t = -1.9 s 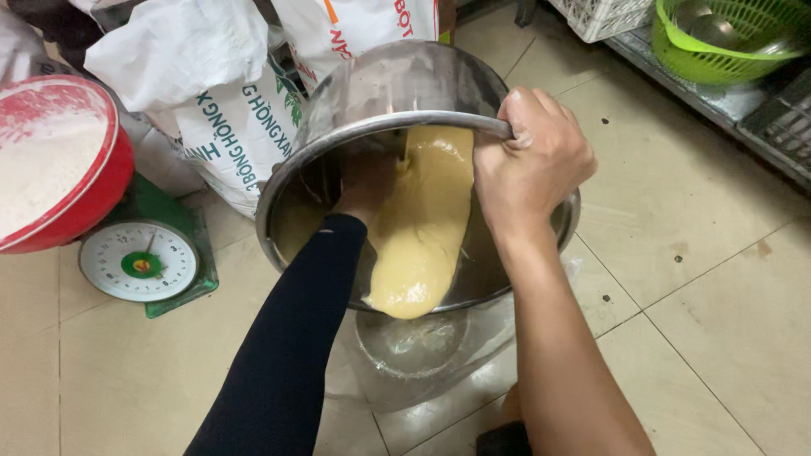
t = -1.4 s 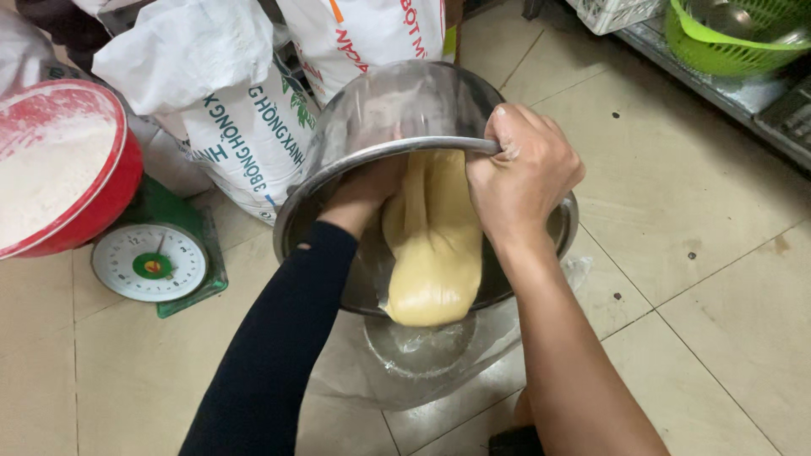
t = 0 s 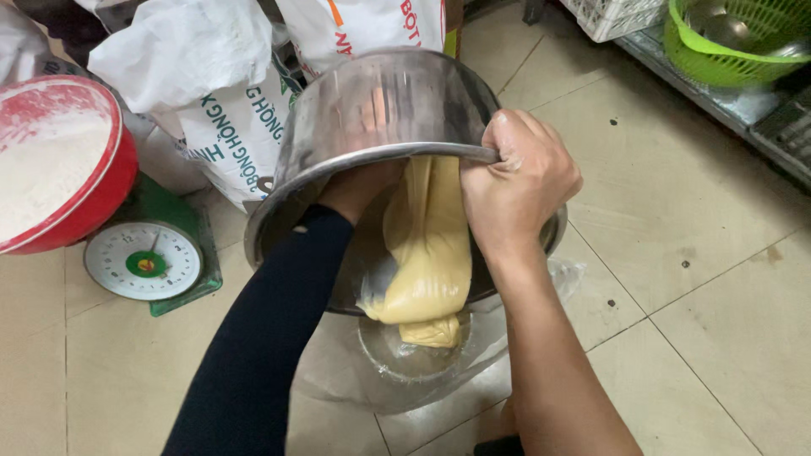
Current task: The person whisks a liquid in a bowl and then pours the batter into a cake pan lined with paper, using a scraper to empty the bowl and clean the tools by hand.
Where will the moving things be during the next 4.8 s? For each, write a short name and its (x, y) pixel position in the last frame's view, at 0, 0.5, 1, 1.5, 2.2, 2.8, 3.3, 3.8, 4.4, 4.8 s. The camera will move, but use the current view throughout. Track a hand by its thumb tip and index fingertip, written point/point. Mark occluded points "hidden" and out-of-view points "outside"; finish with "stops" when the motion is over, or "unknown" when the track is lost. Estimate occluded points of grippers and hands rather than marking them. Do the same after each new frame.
large steel mixing bowl: (403, 187) (408, 191) (398, 179) (390, 172) (385, 176) (396, 172) (380, 184) (402, 177) (414, 159) (413, 153)
white plastic dough scraper: hidden hidden hidden hidden hidden hidden (424, 252) (368, 282) (332, 187) (341, 172)
left hand: (399, 165)/(401, 151) (394, 260)/(409, 252) (390, 209)/(406, 186) (400, 144)/(393, 139) (402, 194)/(413, 179) (401, 187)/(414, 177) (399, 266)/(418, 257) (338, 297)/(353, 275) (318, 201)/(317, 172) (331, 183)/(328, 156)
right hand: (489, 144)/(499, 156) (480, 143)/(485, 153) (488, 138)/(497, 151) (485, 133)/(500, 148) (473, 137)/(495, 154) (483, 139)/(499, 154) (470, 135)/(487, 150) (473, 134)/(492, 158) (473, 117)/(481, 140) (467, 121)/(475, 135)

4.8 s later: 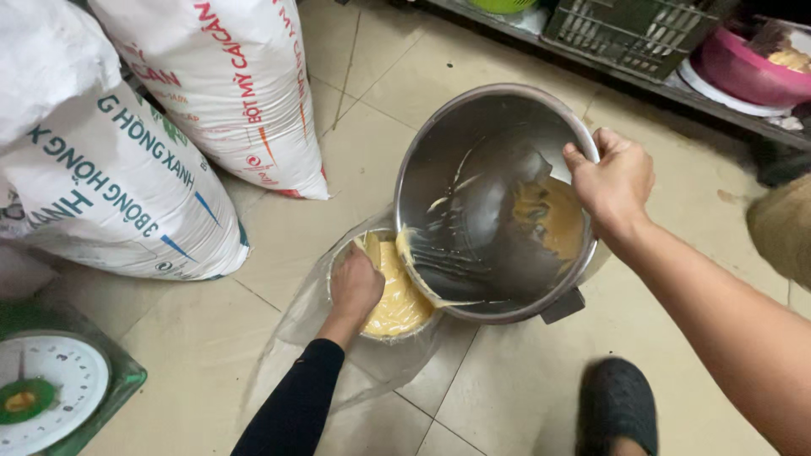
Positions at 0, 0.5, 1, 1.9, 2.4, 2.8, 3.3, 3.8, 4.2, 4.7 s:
large steel mixing bowl: (501, 203) (553, 237) (603, 245) (678, 217) (678, 226) (665, 240) (633, 237) (617, 208) (605, 213) (644, 221)
white plastic dough scraper: (370, 250) (387, 256) (394, 263) (395, 301) stops
left hand: (368, 268)/(349, 238) (367, 273)/(344, 246) (360, 273)/(345, 257) (484, 220)/(449, 213) (448, 331)/(432, 297) (445, 330)/(421, 291) (431, 218)/(465, 202) (452, 291)/(454, 273) (534, 323)/(525, 291) (380, 323)/(386, 287)
right hand: (567, 149)/(584, 162) (614, 202)/(627, 221) (641, 194)/(663, 186) (669, 205)/(683, 194) (678, 202)/(697, 188) (676, 189)/(696, 193) (669, 165)/(690, 177) (698, 151)/(721, 162) (694, 179)/(713, 197) (714, 244)/(775, 220)

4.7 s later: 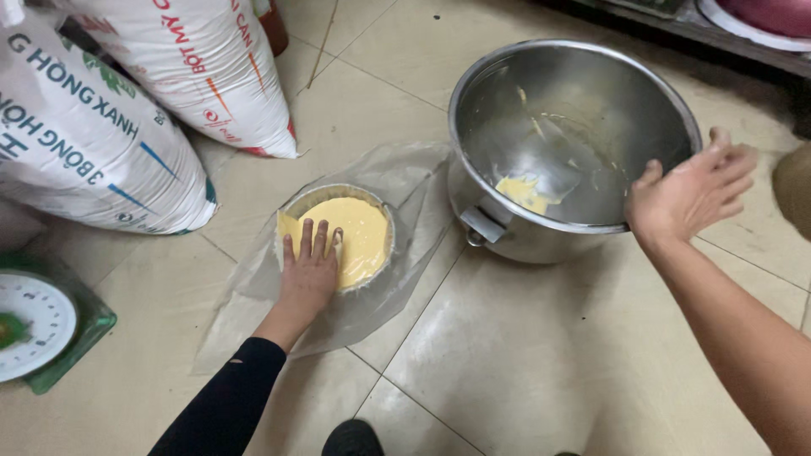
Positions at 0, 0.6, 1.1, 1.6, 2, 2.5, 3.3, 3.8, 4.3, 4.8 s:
large steel mixing bowl: (570, 149) (644, 208) (644, 208) (644, 208) (644, 208) (644, 208) (644, 208) (644, 208) (447, 82) (429, 45)
white plastic dough scraper: (289, 236) (289, 236) (339, 236) (386, 297) (380, 321) (386, 343) (350, 308) (348, 333) (304, 74) outside
left hand: (332, 264)/(337, 231) (335, 304)/(334, 283) (356, 249)/(349, 243) (362, 306)/(375, 286) (367, 333)/(372, 306) (364, 357)/(381, 328) (340, 305)/(323, 287) (333, 329)/(335, 332) (296, 105)/(304, 92) (424, 39)/(435, 38)
right hand: (658, 171)/(716, 139) (438, 206)/(430, 172) (451, 263)/(442, 233) (463, 279)/(459, 259) (466, 288)/(465, 273) (477, 289)/(478, 276) (456, 284)/(455, 268) (438, 272)/(437, 258) (510, 81)/(541, 49) (520, 92)/(522, 101)

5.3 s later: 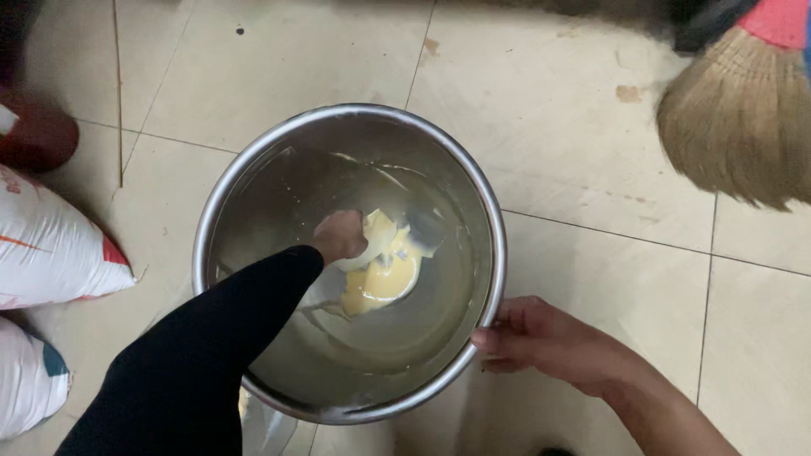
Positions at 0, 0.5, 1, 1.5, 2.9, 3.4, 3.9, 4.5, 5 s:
large steel mixing bowl: (350, 262) (365, 248) (410, 223) (399, 239) hidden hidden (266, 106) (262, 82) (301, 145)
white plastic dough scraper: (367, 239) (425, 299) (466, 249) (437, 287) (286, 400) (280, 443) (258, 68) (345, 179) (393, 264)
left hand: (358, 240)/(360, 233) (428, 294)/(424, 283) (464, 253)/(475, 236) (440, 282)/(426, 265) (300, 430)/(299, 385) outside/(273, 436) (242, 73)/(220, 16) (337, 178)/(336, 175) (398, 260)/(392, 237)
right hand: (480, 328)/(464, 332) (483, 328)/(475, 345) (498, 351)/(483, 360) (520, 330)/(501, 337) (333, 347)/(369, 332) (353, 306)/(380, 288) (475, 27)/(475, 64) (436, 196)/(420, 212) (439, 264)/(431, 280)

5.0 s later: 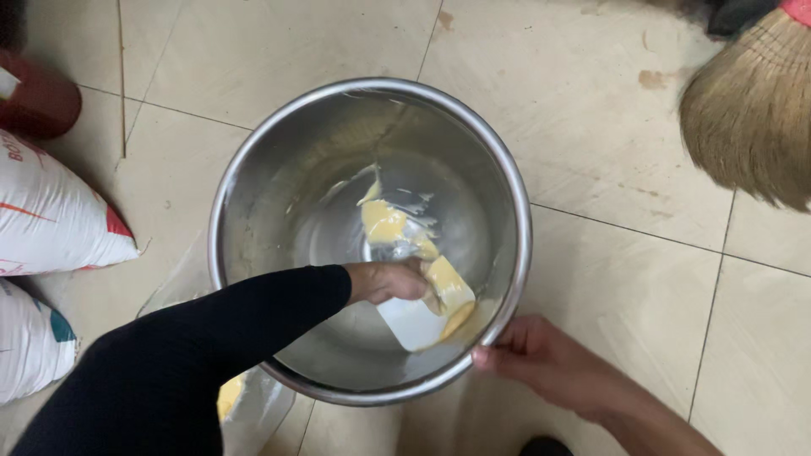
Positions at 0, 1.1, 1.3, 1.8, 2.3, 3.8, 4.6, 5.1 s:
large steel mixing bowl: (370, 241) (374, 229) (375, 227) (366, 221) (364, 247) (505, 194) (314, 117) (364, 115)
white plastic dough scraper: (428, 305) (444, 285) (447, 266) (449, 262) (479, 278) (111, 267) (356, 144) (425, 167)
left hand: (435, 305)/(431, 275) (456, 284)/(466, 266) (448, 264)/(465, 247) (452, 252)/(441, 231) (477, 283)/(496, 245) (125, 295)/(63, 214) (360, 144)/(359, 125) (416, 178)/(414, 160)
right hand: (477, 351)/(466, 357) (480, 339)/(466, 335) (459, 362)/(450, 365) (489, 345)/(472, 343) (505, 387)/(476, 363) (369, 205)/(359, 207) (464, 172)/(451, 194) (475, 195)/(465, 213)

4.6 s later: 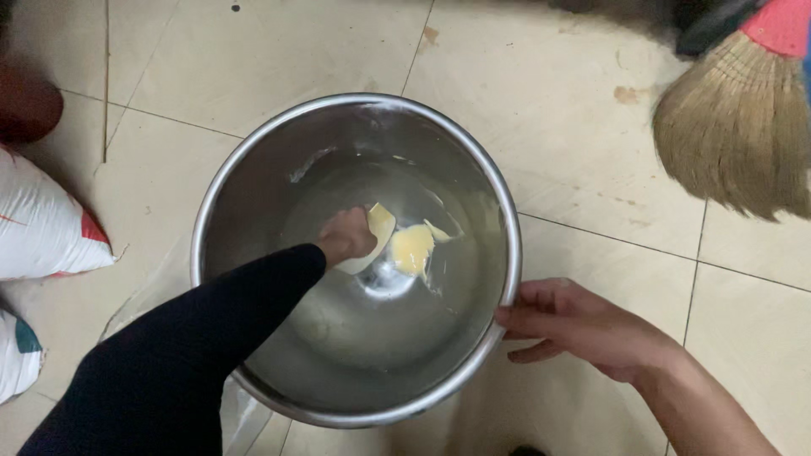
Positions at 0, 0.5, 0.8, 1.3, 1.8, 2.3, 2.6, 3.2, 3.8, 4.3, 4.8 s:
large steel mixing bowl: (356, 260) (387, 233) (384, 229) (371, 230) (353, 234) (345, 247) (366, 256) (366, 256) (366, 256) (337, 285) (340, 278)
white plastic dough scraper: (367, 238) (431, 248) (448, 280) (408, 232) (414, 282) (420, 296) (266, 277) (236, 400) (36, 399) (355, 237) (392, 255)
left hand: (372, 239)/(367, 219) (425, 261)/(420, 242) (455, 279)/(457, 260) (411, 232)/(419, 215) (423, 283)/(428, 268) (428, 305)/(446, 270) (259, 291)/(269, 234) (245, 436)/(252, 391) (46, 426)/outside (351, 239)/(357, 221) (379, 269)/(374, 256)
right hand: (501, 302)/(487, 313) (502, 302)/(491, 313) (507, 303)/(490, 306) (453, 338)/(439, 334) (469, 314)/(449, 313) (490, 339)/(471, 339) (460, 200)/(475, 211) (292, 310)/(351, 298) (351, 249)/(370, 228) (519, 248)/(505, 266) (466, 381)/(450, 385)

